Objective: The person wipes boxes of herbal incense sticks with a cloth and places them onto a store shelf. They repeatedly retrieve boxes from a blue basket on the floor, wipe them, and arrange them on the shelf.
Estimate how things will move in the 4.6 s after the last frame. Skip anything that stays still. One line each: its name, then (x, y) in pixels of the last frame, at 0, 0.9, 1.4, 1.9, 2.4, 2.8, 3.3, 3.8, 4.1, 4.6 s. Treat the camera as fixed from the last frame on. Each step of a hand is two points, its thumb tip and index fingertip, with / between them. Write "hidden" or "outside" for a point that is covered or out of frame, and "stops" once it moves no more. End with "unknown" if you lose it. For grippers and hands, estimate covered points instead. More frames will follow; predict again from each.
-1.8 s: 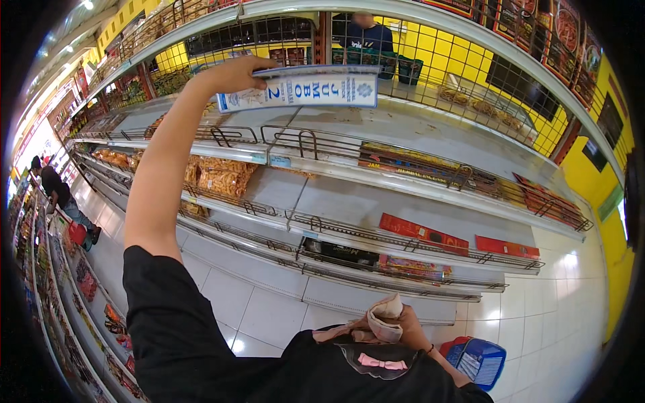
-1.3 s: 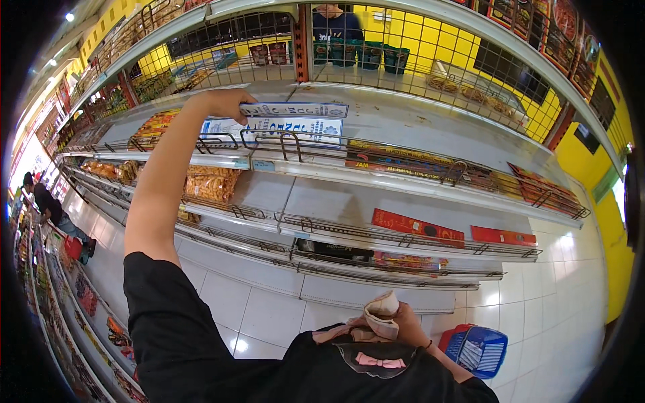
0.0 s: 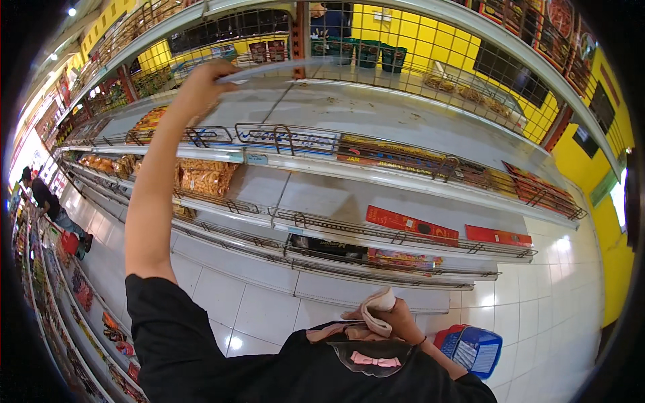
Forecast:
white cloth with orange stripes: (376, 312) (413, 260) (433, 258) (417, 275) (459, 263) (446, 278) (492, 274) (456, 307) (437, 301) (434, 275)
white and blue incense box: (277, 69) (384, 257) (395, 265) (396, 261) (414, 268) (449, 245) (497, 247) (472, 233) (425, 220) (382, 215)
left hand: (232, 90)/(236, 73) (359, 308)/(361, 280) (372, 315)/(368, 292) (367, 314)/(366, 287) (370, 318)/(373, 301) (395, 307)/(397, 292) (433, 299)/(433, 288) (449, 292)/(446, 265) (432, 279)/(436, 272) (380, 268)/(380, 262)
right hand: (371, 312)/(369, 302) (411, 257)/(405, 242) (427, 260)/(427, 236) (398, 273)/(403, 252) (452, 256)/(450, 240) (434, 267)/(433, 248) (465, 272)/(463, 249) (449, 301)/(446, 287) (426, 300)/(421, 287) (410, 280)/(403, 267)

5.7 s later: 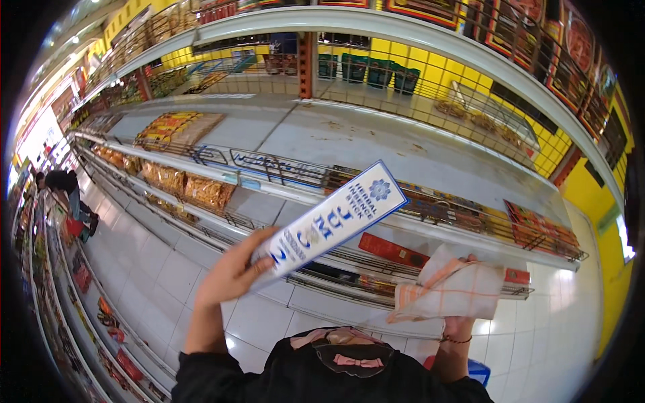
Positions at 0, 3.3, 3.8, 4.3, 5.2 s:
white cloth with orange stripes: (450, 289) hidden hidden (391, 316) (421, 346)
white and blue incense box: (322, 227) (282, 159) (281, 158) (279, 156) hidden
left hand: (275, 263)/(274, 232) (248, 154)/(256, 145) (249, 154)/(258, 145) (231, 136)/(236, 126) (381, 311)/(389, 305)

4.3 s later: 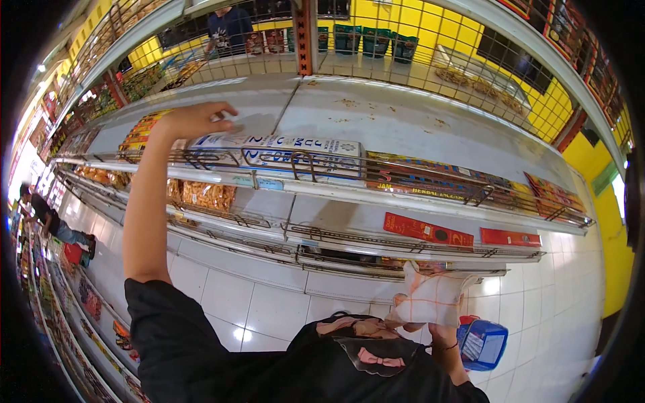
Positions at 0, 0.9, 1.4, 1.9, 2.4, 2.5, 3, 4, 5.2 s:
white cloth with orange stripes: (431, 298) (460, 322) (460, 346) (455, 346) (434, 331) (430, 332) (440, 337) (495, 343) (500, 317)
white and blue incense box: hidden hidden hidden hidden hidden hidden hidden (518, 301) (475, 271)
white and blue incense box: hidden hidden hidden hidden hidden hidden hidden (526, 299) (493, 287)
left hand: (233, 129)/(236, 116) (424, 296)/(428, 288) (429, 314)/(428, 311) (424, 333)/(419, 330) (412, 344)/(402, 345) (421, 344)/(411, 346) (426, 345)/(414, 346) (519, 318)/(511, 314) (449, 330)/(452, 313)
right hand: (448, 296)/(444, 279) (471, 315)/(470, 307) (479, 344)/(476, 339) (465, 346)/(461, 344) (450, 334)/(446, 336) (445, 331)/(442, 334) (445, 336)/(441, 338) (500, 334)/(493, 331) (503, 305)/(507, 288)

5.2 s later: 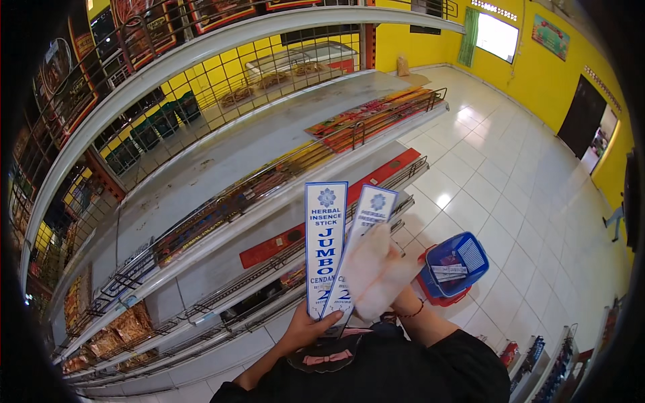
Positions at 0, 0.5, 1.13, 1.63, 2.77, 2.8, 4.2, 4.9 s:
white cloth with orange stripes: (377, 272) (371, 250) (406, 220) (393, 223) (362, 298) (361, 300) (341, 296) (339, 310)
white and blue incense box: (324, 250) (319, 249) (320, 265) (318, 272) (289, 275) (287, 273) (267, 276) (277, 281)
white and blue incense box: (358, 247) (344, 251) (374, 245) (364, 256) (362, 203) (364, 203) (309, 261) (309, 278)
left hand: (341, 314)/(337, 297) (339, 313)/(330, 293) (349, 320)/(338, 305) (343, 330)/(329, 313) (337, 322)/(325, 312) (336, 322)/(324, 311) (321, 322)/(306, 311) (327, 335)/(309, 323)
right hand: (366, 262)/(363, 241) (367, 241)/(364, 219) (414, 200)/(393, 192) (401, 211)/(385, 200) (354, 288)/(348, 273) (355, 292)/(348, 276) (325, 292)/(315, 285) (329, 305)/(320, 298)

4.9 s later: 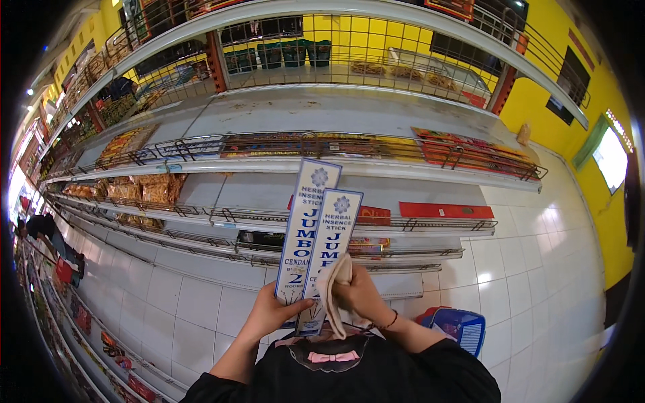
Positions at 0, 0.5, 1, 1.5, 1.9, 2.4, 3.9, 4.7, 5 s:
white cloth with orange stripes: (336, 290) (351, 284) (387, 267) (388, 251) (365, 269) (371, 284) (380, 246) (378, 277) (399, 233)
white and blue incense box: (304, 232) (320, 248) (321, 230) (309, 228) (322, 229) (311, 213) (385, 223) (375, 238) (399, 227)
white and blue incense box: (332, 247) (341, 247) (289, 241) (264, 235) (265, 237) (241, 217) (326, 249) (331, 245) (324, 252)
left hand: (311, 303)/(304, 284) (314, 300)/(304, 265) (313, 298)/(302, 276) (306, 296)/(297, 275) (309, 297)/(300, 273) (290, 291)/(277, 262) (323, 308)/(317, 284) (327, 303)/(320, 276) (325, 303)/(318, 282)
right hand: (332, 280)/(328, 270) (340, 270)/(338, 262) (411, 258)/(396, 242) (405, 241)/(392, 218) (370, 251)/(374, 234) (368, 292)/(357, 268) (381, 242)/(382, 231) (395, 257)/(385, 248) (429, 231)/(420, 216)

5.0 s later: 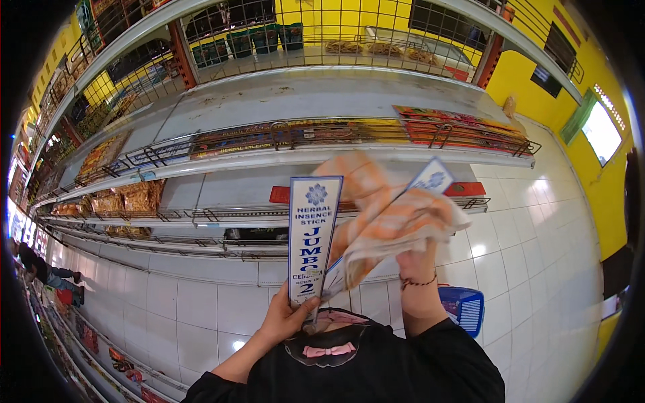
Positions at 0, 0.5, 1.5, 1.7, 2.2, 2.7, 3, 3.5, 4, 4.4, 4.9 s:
white cloth with orange stripes: (388, 222) (351, 265) (352, 271) (344, 276) (348, 284) (345, 274) (374, 218) (393, 227) (352, 255) hidden hidden
white and blue incense box: (388, 214) (386, 197) (318, 263) (247, 238) (225, 264) (293, 246) (299, 254) (244, 230) (295, 237) (276, 244) (251, 244)
white and blue incense box: (310, 247) (301, 255) (272, 246) (286, 235) (153, 221) (339, 227) (327, 248) (275, 218) (316, 230) (294, 238) (242, 248)
left hand: (317, 301)/(308, 278) (308, 302)/(298, 280) (295, 294)/(296, 275) (297, 292)/(298, 264) (208, 268)/(198, 241) (312, 293)/(310, 275) (318, 298)/(311, 283) (283, 281)/(271, 257) (312, 294)/(280, 250) (309, 301)/(276, 261) (251, 287)/(254, 250)
right hand: (421, 217)/(410, 201) (357, 260)/(352, 244) (334, 296)/(327, 280) (326, 306)/(317, 281) (352, 296)/(346, 280) (339, 265)/(328, 247) (391, 214)/(374, 195) (408, 229)/(394, 209) (337, 265)/(338, 240) unknown

